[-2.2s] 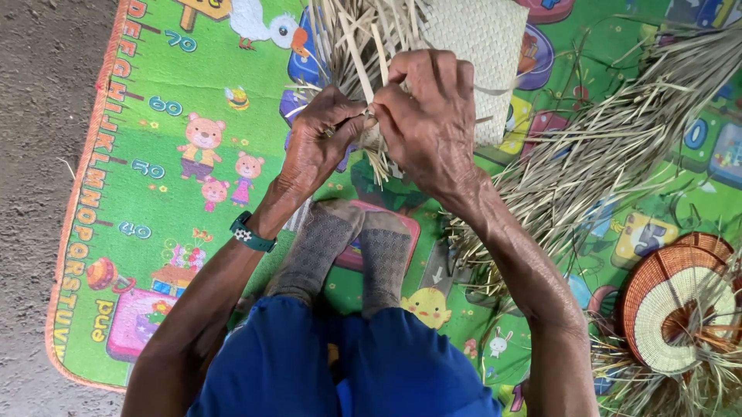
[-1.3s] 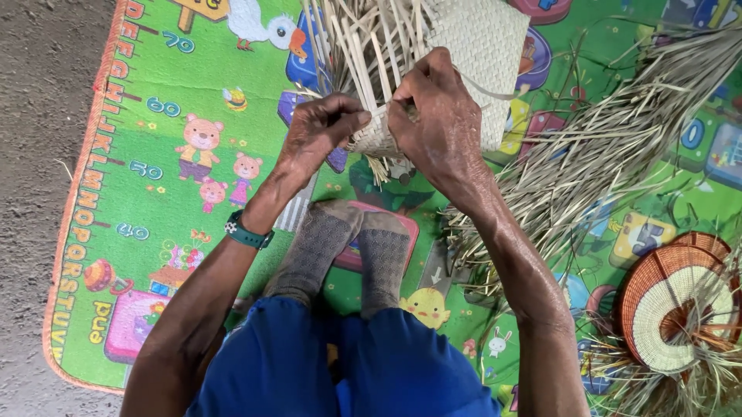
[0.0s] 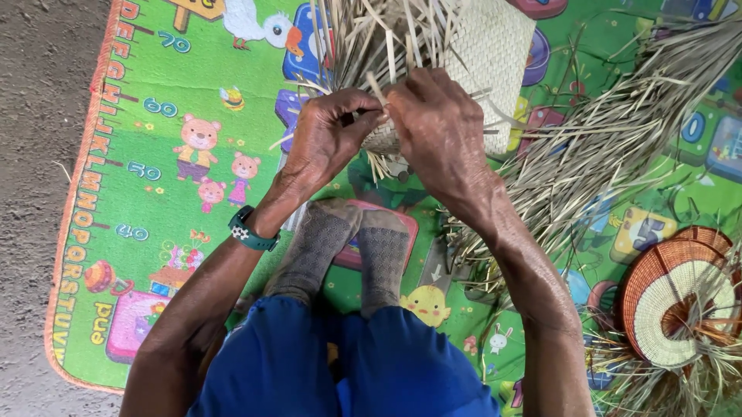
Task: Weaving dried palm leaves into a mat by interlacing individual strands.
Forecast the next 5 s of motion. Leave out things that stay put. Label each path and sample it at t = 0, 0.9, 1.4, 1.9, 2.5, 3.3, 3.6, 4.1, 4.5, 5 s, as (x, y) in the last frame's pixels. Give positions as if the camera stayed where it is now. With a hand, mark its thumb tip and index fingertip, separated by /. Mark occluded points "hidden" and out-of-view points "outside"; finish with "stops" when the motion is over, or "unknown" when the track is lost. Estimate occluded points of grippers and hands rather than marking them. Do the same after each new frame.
left hand: (380, 120)/(383, 114) (383, 136)/(390, 131) (377, 111)/(394, 114) (392, 122)/(388, 124) (393, 124)/(390, 127) (396, 131)/(394, 126) (398, 135)/(398, 127) (381, 127)/(377, 133) (381, 125)/(372, 138) (380, 119)/(376, 141)
right hand: (396, 101)/(395, 102) (399, 107)/(397, 112) (402, 127)/(393, 129) (439, 124)/(435, 92) (409, 120)/(405, 113) (405, 111)/(410, 120) (395, 110)/(404, 116) (407, 123)/(405, 108) (403, 127)/(397, 114) (394, 112)/(388, 118)

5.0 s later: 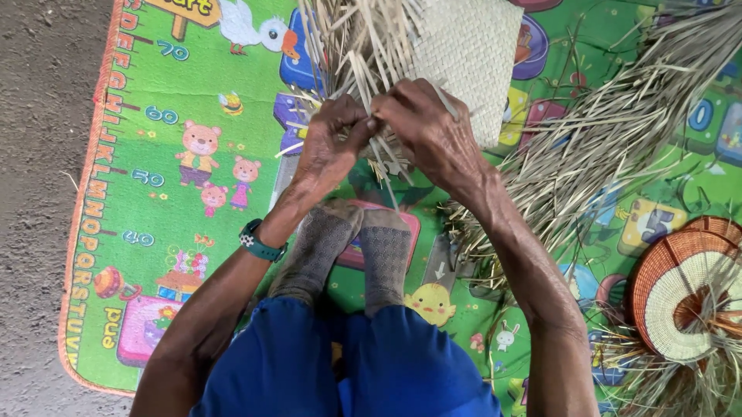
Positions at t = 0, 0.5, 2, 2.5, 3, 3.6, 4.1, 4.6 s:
left hand: (375, 118)/(372, 140) (375, 129)/(372, 126) (378, 120)/(370, 140) (382, 121)/(374, 148) (377, 122)/(377, 139) (386, 131)/(383, 131) (378, 123)/(374, 109) (373, 123)/(372, 112)
right hand: (389, 110)/(383, 116) (384, 105)/(386, 90) (396, 116)/(390, 122) (401, 142)/(388, 135) (399, 125)/(390, 117) (396, 90)/(387, 82) (398, 106)/(384, 91) (400, 109)/(384, 100)

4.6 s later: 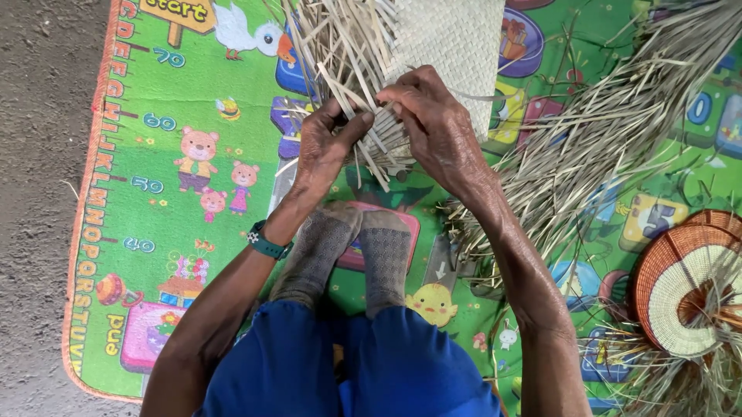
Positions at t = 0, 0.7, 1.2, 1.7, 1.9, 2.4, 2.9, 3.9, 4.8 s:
partly woven palm leaf mat: (403, 63) (403, 62) (403, 62) (403, 62) (404, 61) (400, 63) (394, 67) (392, 68) (387, 66)
left hand: (370, 123)/(369, 112) (371, 120)/(370, 106) (374, 119)/(377, 106) (379, 111)/(376, 98) (375, 116)/(376, 114) (376, 118)/(375, 131) (370, 132)/(367, 148) (372, 142)/(365, 154) (364, 135)/(366, 138)
right hand: (396, 108)/(380, 100) (390, 115)/(393, 118) (407, 116)/(391, 114) (388, 109)/(372, 99) (393, 141)/(378, 134) (395, 170)/(386, 162) (442, 172)/(431, 157) (344, 36)/(322, 8) unknown

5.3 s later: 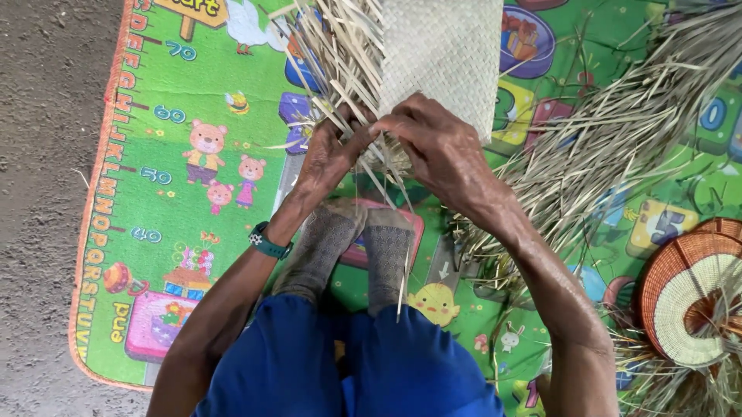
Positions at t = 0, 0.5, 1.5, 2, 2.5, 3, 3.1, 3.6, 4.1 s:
left hand: (378, 130)/(373, 126) (382, 132)/(382, 113) (378, 129)/(361, 107) (383, 136)/(358, 124) (381, 133)/(374, 120) (377, 136)/(377, 123) (377, 135)/(378, 119) (384, 130)/(366, 123) (369, 125)/(365, 125)
right hand: (399, 131)/(378, 128) (398, 118)/(373, 109) (376, 116)/(377, 107) (383, 119)/(381, 112) (390, 123)/(381, 116) (391, 125)/(379, 115) (390, 125)/(372, 114) (383, 129)/(363, 113) (371, 134)/(385, 131)

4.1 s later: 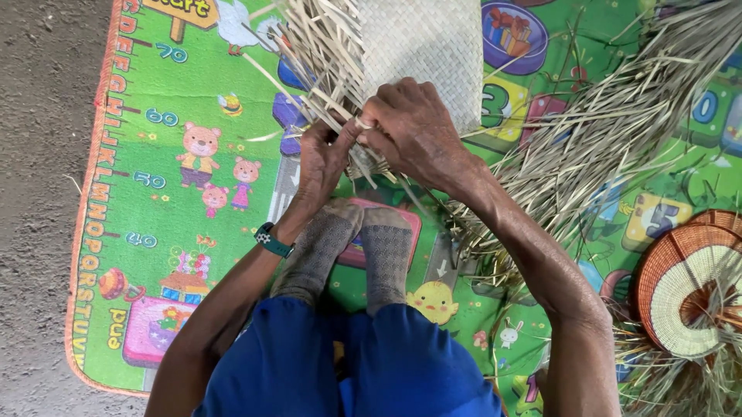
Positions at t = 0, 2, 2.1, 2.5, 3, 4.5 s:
left hand: (363, 123)/(359, 123) (332, 133)/(361, 118) (348, 142)/(368, 128) (353, 150)/(353, 155) (356, 158)/(359, 147) (344, 144)/(347, 135)
right hand: (365, 133)/(378, 130) (366, 117)/(357, 115) (365, 120)/(362, 118) (362, 115)/(378, 125) (368, 106)/(373, 114) (342, 107)/(305, 108)

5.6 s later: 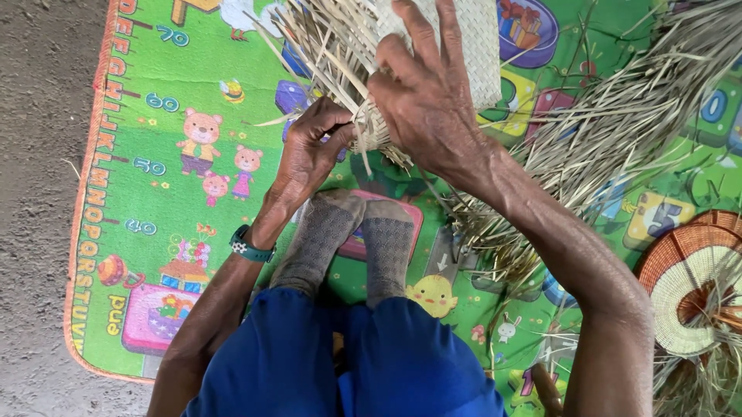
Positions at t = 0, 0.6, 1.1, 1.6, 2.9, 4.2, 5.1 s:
left hand: (358, 133)/(357, 125) (358, 127)/(357, 137) (362, 119)/(360, 127) (357, 117)/(353, 125) (355, 106)/(362, 110) (360, 110)/(360, 114) (364, 117)/(363, 118)
right hand: (370, 80)/(389, 93) (396, 82)/(400, 81) (384, 72)/(381, 83) (357, 102)/(351, 92) (385, 124)/(368, 111) (370, 86)/(372, 88) (365, 85)/(369, 89)

